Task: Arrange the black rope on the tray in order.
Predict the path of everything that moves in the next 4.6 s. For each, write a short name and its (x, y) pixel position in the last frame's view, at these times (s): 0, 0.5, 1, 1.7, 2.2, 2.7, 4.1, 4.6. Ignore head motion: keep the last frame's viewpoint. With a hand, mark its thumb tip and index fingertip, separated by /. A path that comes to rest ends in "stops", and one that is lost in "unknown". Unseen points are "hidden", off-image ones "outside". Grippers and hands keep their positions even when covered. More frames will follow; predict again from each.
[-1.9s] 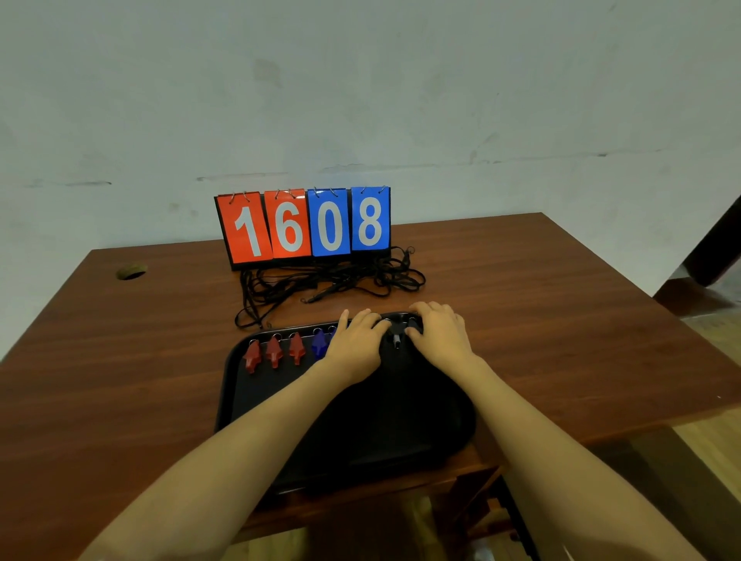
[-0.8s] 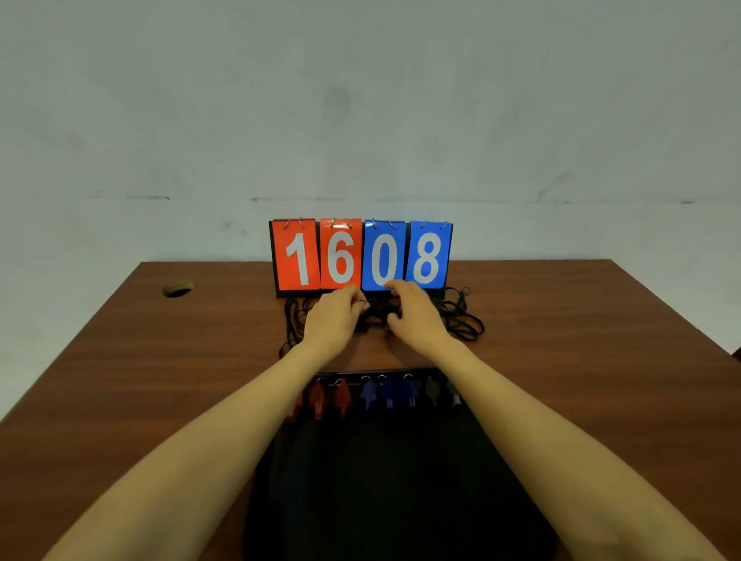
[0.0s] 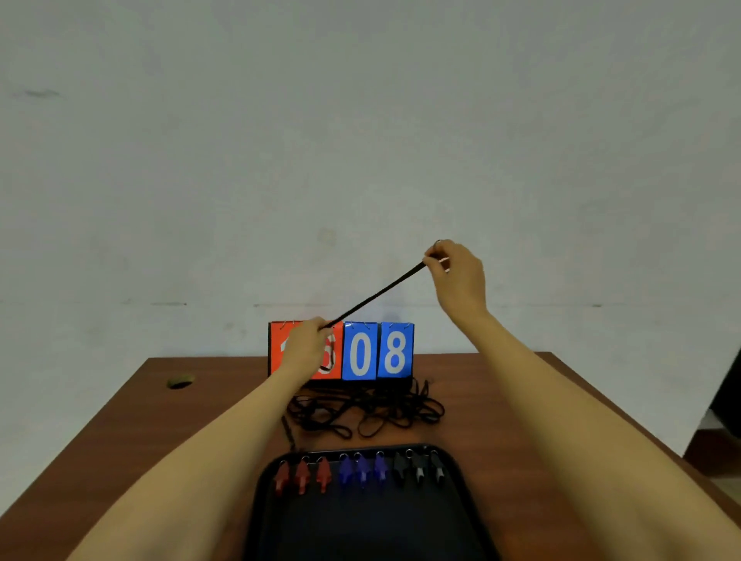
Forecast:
black lanyard rope: (370, 298) (358, 334) (359, 462) outside outside outside outside outside
left hand: (326, 328)/(330, 335) (274, 344)/(279, 346) (265, 462)/(271, 464) outside/(270, 551) outside outside (363, 421)/(354, 419) (353, 427)/(343, 423)
right hand: (430, 255)/(427, 258) (446, 315)/(440, 325) (463, 446)/(460, 464) (496, 546)/(498, 560) (495, 556)/outside (481, 557)/(481, 535) (387, 415)/(384, 412) (378, 390)/(379, 394)

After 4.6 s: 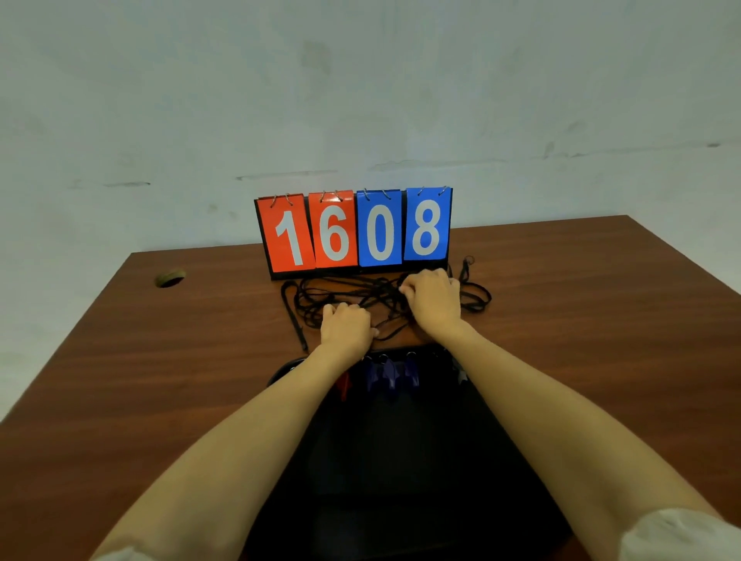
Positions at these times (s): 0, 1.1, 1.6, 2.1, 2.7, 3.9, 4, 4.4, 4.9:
black lanyard rope: (391, 315) (401, 171) (405, 374) (402, 485) (408, 491) (397, 489) stops
left hand: (375, 324)/(363, 319) (252, 214)/(265, 205) (257, 388)/(265, 387) (258, 474)/(263, 483) (264, 486)/(274, 489) (365, 463)/(365, 437) (367, 425)/(367, 405) (351, 325)/(352, 322) (372, 319)/(365, 318)
right hand: (405, 280)/(407, 284) (615, 112)/(588, 127) (572, 348)/(569, 359) (563, 460)/(563, 477) (567, 469)/(564, 481) (453, 456)/(446, 432) (431, 426)/(426, 405) (401, 316)/(387, 310) (397, 303)/(389, 295)

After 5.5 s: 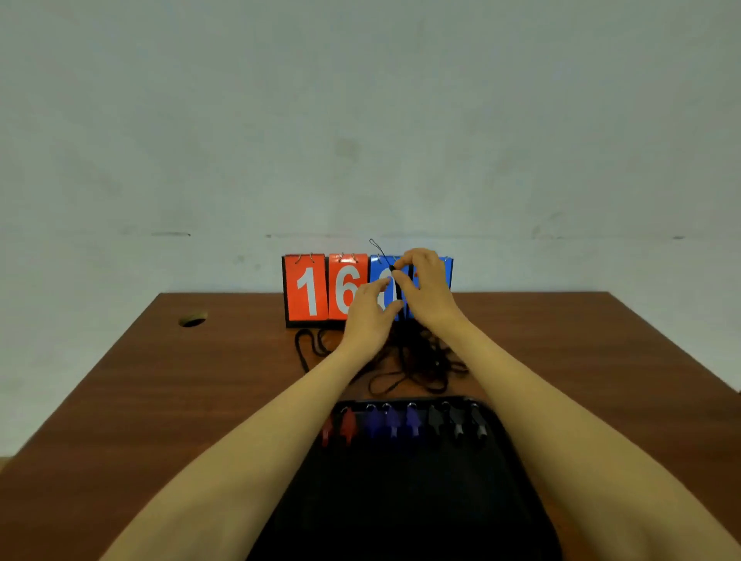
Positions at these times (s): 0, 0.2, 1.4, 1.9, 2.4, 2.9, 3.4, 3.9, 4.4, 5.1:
black lanyard rope: (402, 324) (407, 309) (402, 276) (393, 300) (385, 405) (387, 484) (392, 512) (398, 525) stops
left hand: (399, 298)/(389, 277) (404, 260)/(407, 259) (391, 281)/(389, 286) (306, 304)/(307, 314) (268, 409)/(269, 407) (258, 478)/(263, 478) (262, 503)/(257, 507) (267, 511)/(268, 510) (298, 529)/(299, 498) (297, 546)/(299, 499)
right hand: (397, 272)/(395, 269) (412, 236)/(408, 233) (435, 262)/(429, 278) (510, 295)/(487, 286) (501, 392)/(510, 401) (508, 478)/(526, 488) (535, 493)/(524, 503) (545, 503)/(537, 508) (520, 525)/(512, 499) (525, 536)/(507, 502)

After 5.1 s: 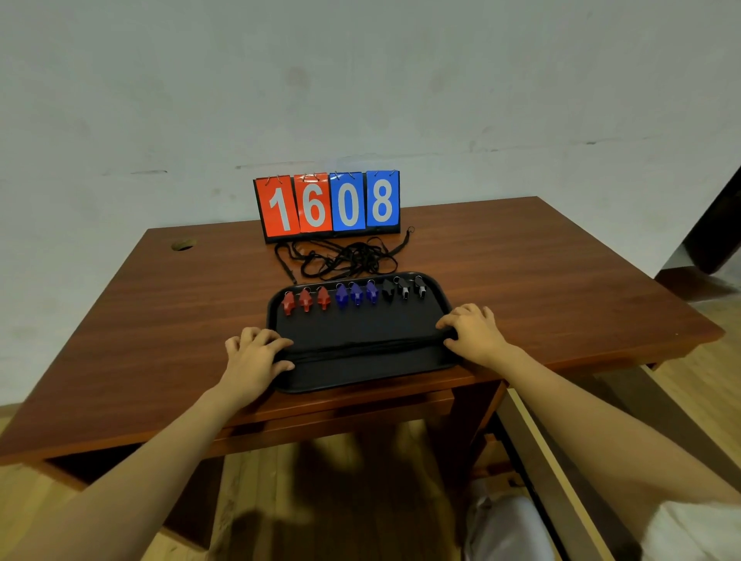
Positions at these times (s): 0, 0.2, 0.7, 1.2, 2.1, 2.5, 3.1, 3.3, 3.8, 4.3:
black lanyard rope: hidden hidden hidden (331, 266) (341, 167) (336, 110) (335, 103) (334, 140) (344, 161) (347, 210)
left hand: (293, 359)/(291, 336) (319, 354)/(318, 331) (337, 275)/(335, 267) (321, 261)/(316, 261) (265, 213)/(266, 218) (290, 182)/(297, 174) (281, 84)/(299, 90) (261, 134)/(275, 143) (341, 237)/(326, 215) (360, 149)/(378, 163)
right hand: (446, 337)/(436, 323) (425, 343)/(416, 324) (368, 273)/(363, 262) (333, 266)/(337, 257) (391, 141)/(384, 152) (340, 105)/(341, 121) (374, 135)/(380, 147) (403, 154)/(407, 170) (391, 120)/(366, 121) (395, 111)/(383, 115)

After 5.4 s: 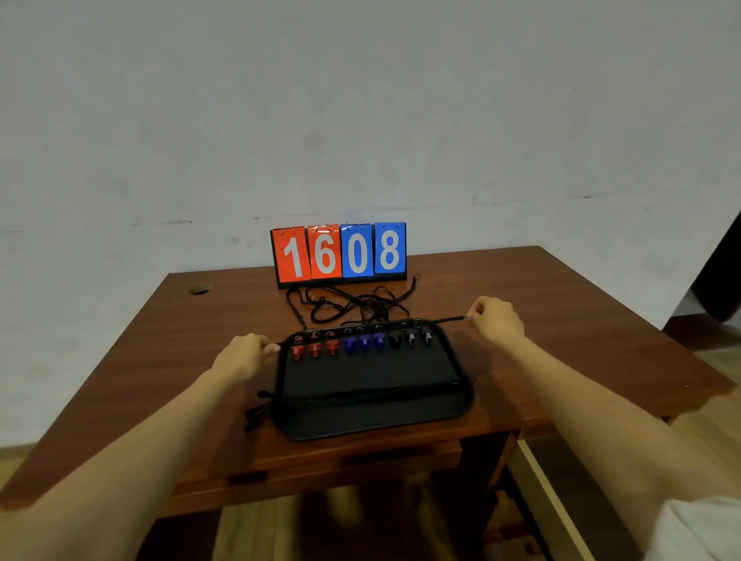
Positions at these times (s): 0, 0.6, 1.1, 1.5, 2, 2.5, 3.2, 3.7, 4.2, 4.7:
black lanyard rope: (370, 330) (366, 385) (364, 388) (368, 387) (368, 387) hidden hidden hidden hidden hidden
black lanyard rope: hidden hidden hidden hidden hidden hidden (363, 303) (359, 269) (353, 193) (335, 184)
left hand: (273, 345)/(270, 352) (260, 377)/(261, 382) (262, 372)/(259, 378) (306, 400)/(303, 378) (338, 400)/(335, 370) (348, 319)/(350, 316) (358, 305)/(358, 304) (367, 253)/(369, 259) (314, 229)/(315, 236) (266, 197)/(269, 204)
right hand: (479, 311)/(470, 319) (476, 367)/(472, 377) (463, 370)/(457, 363) (451, 388)/(440, 372) (425, 383)/(417, 364) (388, 307)/(373, 303) (381, 309)/(367, 300) (367, 225)/(360, 235) (437, 126)/(425, 125) (453, 167)/(438, 166)

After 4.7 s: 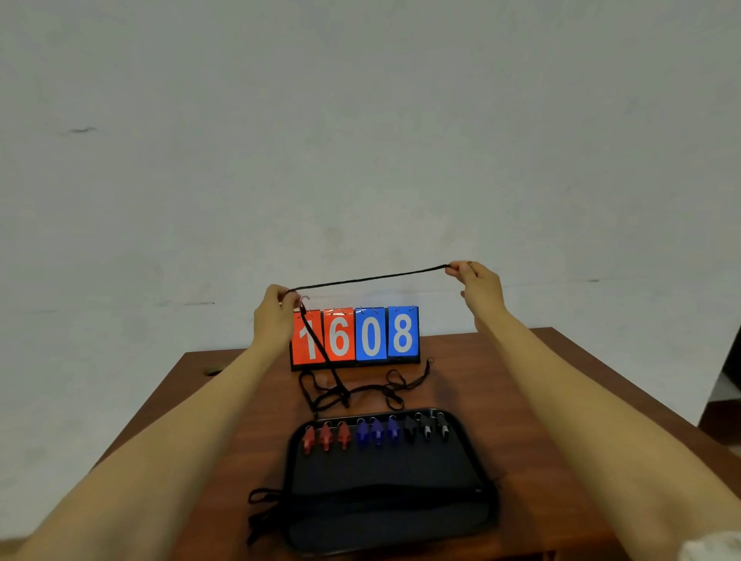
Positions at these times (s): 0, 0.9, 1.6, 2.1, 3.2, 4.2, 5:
black lanyard rope: (353, 281) (356, 384) (376, 441) (382, 486) (384, 487) (381, 495) hidden
left hand: (290, 292)/(292, 298) (309, 339)/(308, 342) (293, 451)/(282, 456) (290, 485)/(285, 492) (325, 511)/(329, 482) (370, 391)/(373, 387) (412, 373)/(405, 358)
right hand: (463, 267)/(449, 265) (382, 316)/(392, 328) (472, 425)/(480, 435) (490, 473)/(497, 484) (476, 485)/(471, 477) (426, 382)/(417, 374) (417, 363)/(415, 363)

